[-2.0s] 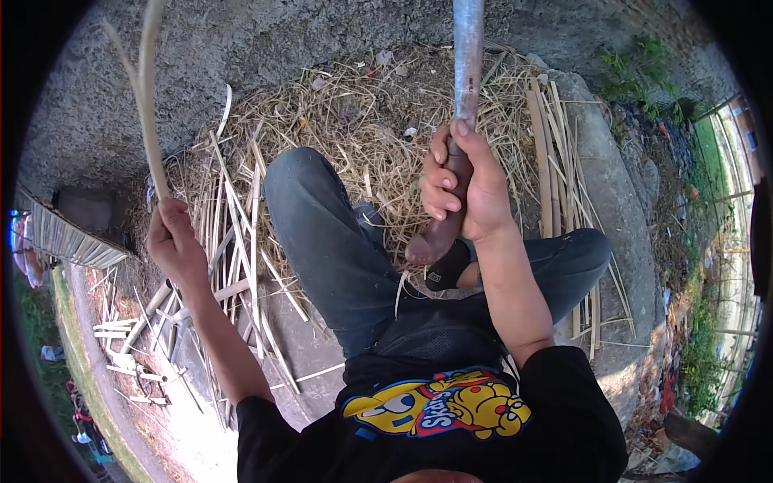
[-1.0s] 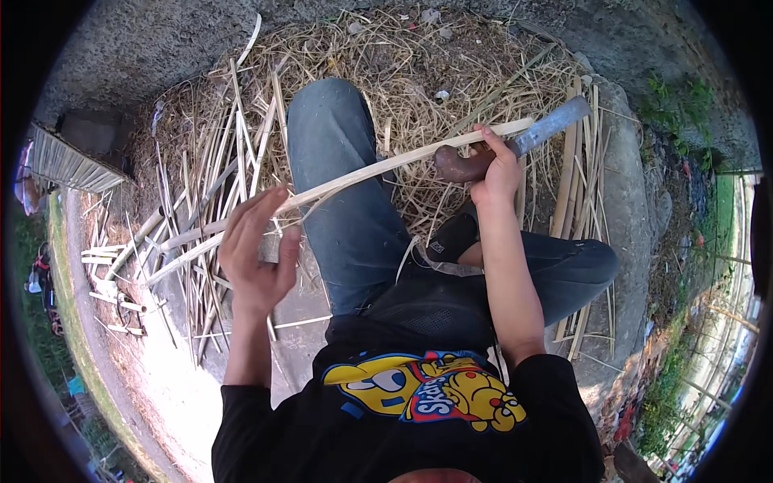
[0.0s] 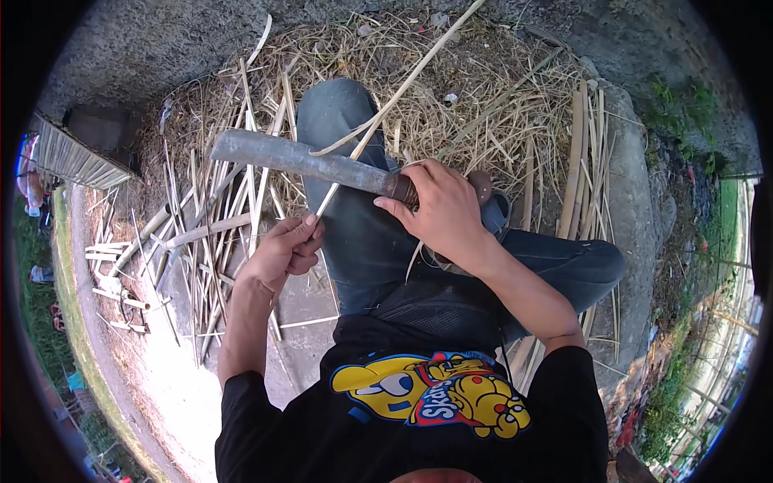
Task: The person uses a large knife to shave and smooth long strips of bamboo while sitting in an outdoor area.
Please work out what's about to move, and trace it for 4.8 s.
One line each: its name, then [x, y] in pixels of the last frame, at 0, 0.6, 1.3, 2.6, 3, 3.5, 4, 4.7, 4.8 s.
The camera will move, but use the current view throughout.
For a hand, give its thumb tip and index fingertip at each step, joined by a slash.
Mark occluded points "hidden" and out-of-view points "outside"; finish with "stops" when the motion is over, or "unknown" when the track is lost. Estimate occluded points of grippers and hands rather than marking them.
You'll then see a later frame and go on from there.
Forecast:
large knife with curved wooden handle: [344, 171] [337, 172] [394, 77] [341, 134] [516, 50] [357, 107] [426, 16] [413, 32] [409, 28]
long pale bamboo strip: [374, 124] [374, 120] [372, 101] [352, 101] [345, 121] [354, 118] [357, 113] [317, 166] [315, 166]
left hand: [314, 211]/[314, 235] [308, 214]/[307, 237] [306, 209]/[302, 230] [288, 219]/[279, 240] [272, 269]/[266, 287] [273, 245]/[269, 269] [285, 231]/[279, 251] [306, 190]/[295, 207] [305, 187]/[296, 203]
right hand: [381, 203]/[406, 172] [394, 178]/[425, 159] [426, 118]/[451, 115] [392, 148]/[419, 129] [518, 57]/[513, 81] [404, 131]/[431, 115] [450, 63]/[472, 71] [439, 65]/[469, 72] [435, 67]/[468, 77]

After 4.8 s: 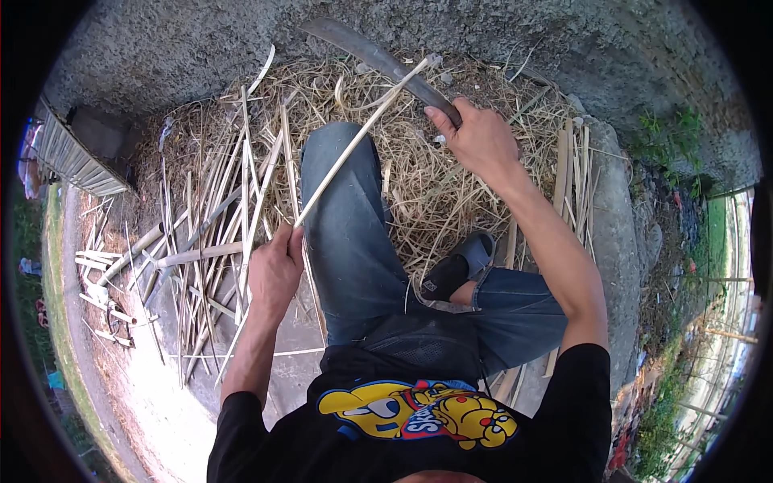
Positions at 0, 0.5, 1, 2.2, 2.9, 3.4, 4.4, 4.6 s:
large knife with curved wooden handle: [402, 76] [538, 79] [378, 138] [372, 142] [447, 96] [456, 117] [452, 147] [488, 128]
long pale bamboo strip: [309, 205] [298, 205] [315, 211] [312, 218] [334, 207] [335, 217] [361, 204] [361, 203]
left hand: [299, 225]/[289, 240] [281, 238]/[275, 253] [307, 223]/[296, 238] [303, 234]/[288, 244] [331, 215]/[314, 217] [252, 303]/[246, 301] [254, 268]/[249, 267] [258, 264]/[253, 263]
right hand: [425, 115]/[455, 123] [537, 92]/[530, 118] [421, 160]/[445, 163] [425, 158]/[447, 158] [406, 138]/[427, 150] [446, 139]/[446, 152] [473, 170]/[470, 197] [483, 157]/[474, 184]

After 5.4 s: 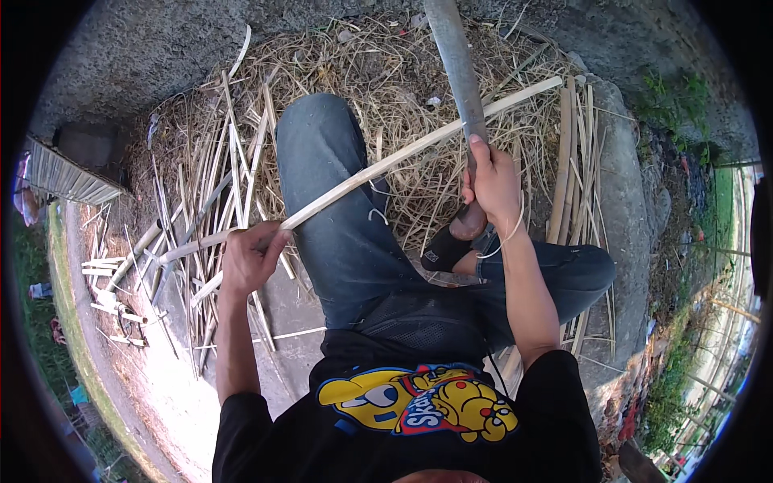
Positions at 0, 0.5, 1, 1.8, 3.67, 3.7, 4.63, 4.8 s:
large knife with curved wooden handle: [467, 103] [393, 146] [452, 108] [368, 151] [443, 103] [420, 109] [628, 19] outside
long pale bamboo strip: [366, 175] [374, 176] [365, 164] [361, 171] [386, 147] [390, 145] outside outside
left hand: [283, 230]/[275, 228] [301, 221]/[291, 218] [295, 220]/[285, 219] [324, 205]/[310, 207] [312, 210]/[294, 231] [316, 208]/[297, 228] [444, 85]/[454, 77] [504, 74]/[505, 68]
right hand: [473, 138]/[463, 166] [431, 174]/[432, 200] [444, 146]/[438, 178] [400, 176]/[402, 207] [446, 137]/[436, 167] [428, 150]/[422, 180] [541, 64]/[555, 72] [519, 29]/[538, 39]

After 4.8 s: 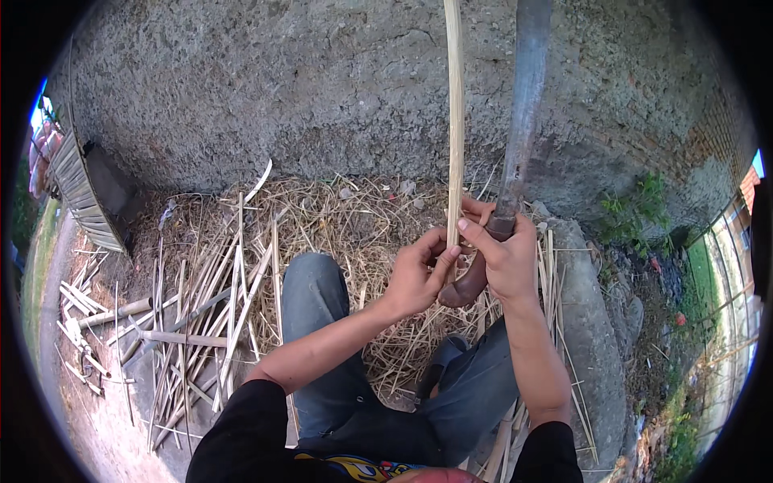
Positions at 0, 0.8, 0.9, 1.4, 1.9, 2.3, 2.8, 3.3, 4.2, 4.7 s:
large knife with curved wooden handle: [516, 163] [455, 206] [439, 207] [331, 297] [396, 202] [327, 296] [326, 283] [321, 297] [387, 202] [332, 280]
long pale bamboo strip: [455, 127] [347, 244] [346, 262] [329, 293] [317, 305] [323, 311] [315, 313] stops
left hand: [456, 249]/[458, 244] [354, 247]/[339, 245] [342, 263]/[330, 271] [315, 307]/[318, 326] [304, 324]/[307, 341] [312, 327]/[314, 343] [307, 329]/[308, 346] [300, 334]/[303, 352] [293, 345]/[294, 363] [295, 341]/[295, 356]
right hand: [464, 220]/[477, 223] [462, 259]/[476, 244] [455, 261]/[471, 244] [386, 317]/[388, 300] [401, 243]/[423, 261] [359, 312]/[384, 300] [359, 306]/[386, 292] [356, 298]/[383, 288] [410, 230]/[420, 251] [368, 288]/[388, 276]

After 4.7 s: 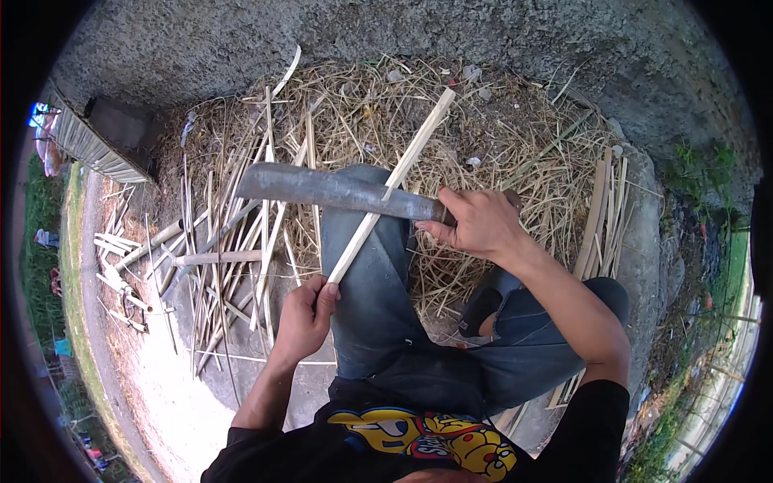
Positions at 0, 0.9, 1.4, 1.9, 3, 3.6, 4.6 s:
large knife with curved wooden handle: [380, 199] [363, 223] [619, 104] [402, 159] [438, 144] [442, 148] [470, 150]
long pale bamboo strip: [354, 246] [352, 251] [318, 275] [346, 244] [348, 234] [346, 236] [340, 251]
left hand: [331, 282]/[332, 297] [331, 278]/[328, 283] [288, 313]/[288, 315] [324, 271]/[320, 258] [317, 283]/[322, 292] [314, 278]/[319, 287] [316, 269]/[324, 299]
right hand: [428, 215]/[455, 197] [414, 246]/[441, 231] [604, 105]/[598, 135] [434, 212]/[452, 217] [482, 207]/[490, 192] [478, 217]/[481, 194] [478, 188]/[472, 204]

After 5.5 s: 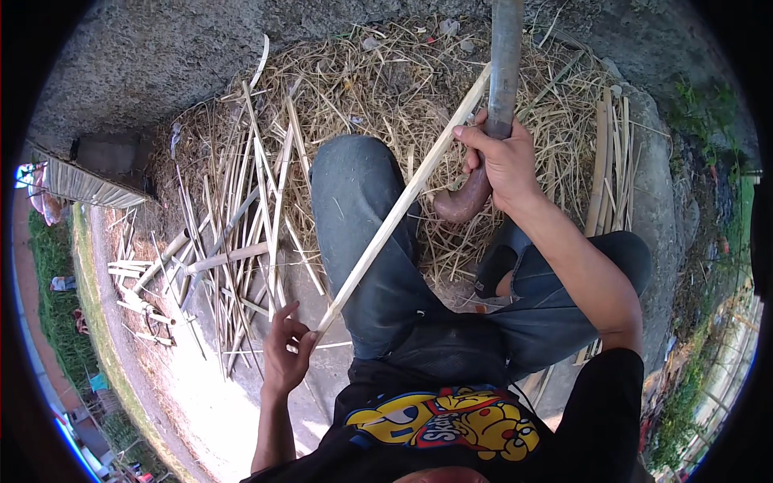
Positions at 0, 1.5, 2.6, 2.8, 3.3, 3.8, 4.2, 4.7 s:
large knife with curved wooden handle: [502, 85] [481, 82] [441, 111] [445, 95] [425, 109] [445, 97] [418, 114] [515, 91]
long pale bamboo strip: [393, 220] [350, 172] [368, 162] [367, 164] [367, 168] [369, 169] [369, 168] [109, 260]
left hand: [318, 329]/[301, 302] [253, 281]/[245, 294] [288, 250]/[278, 260] [292, 251]/[281, 265] [309, 244]/[294, 259] [323, 238]/[307, 258] [331, 229]/[315, 250] [111, 265]/[137, 254]
right hand: [456, 128]/[474, 121] [501, 95]/[496, 128] [464, 123]/[466, 159] [467, 114]/[464, 150] [437, 135]/[442, 166] [445, 127]/[446, 165] [431, 144]/[433, 178] [482, 120]/[475, 147]

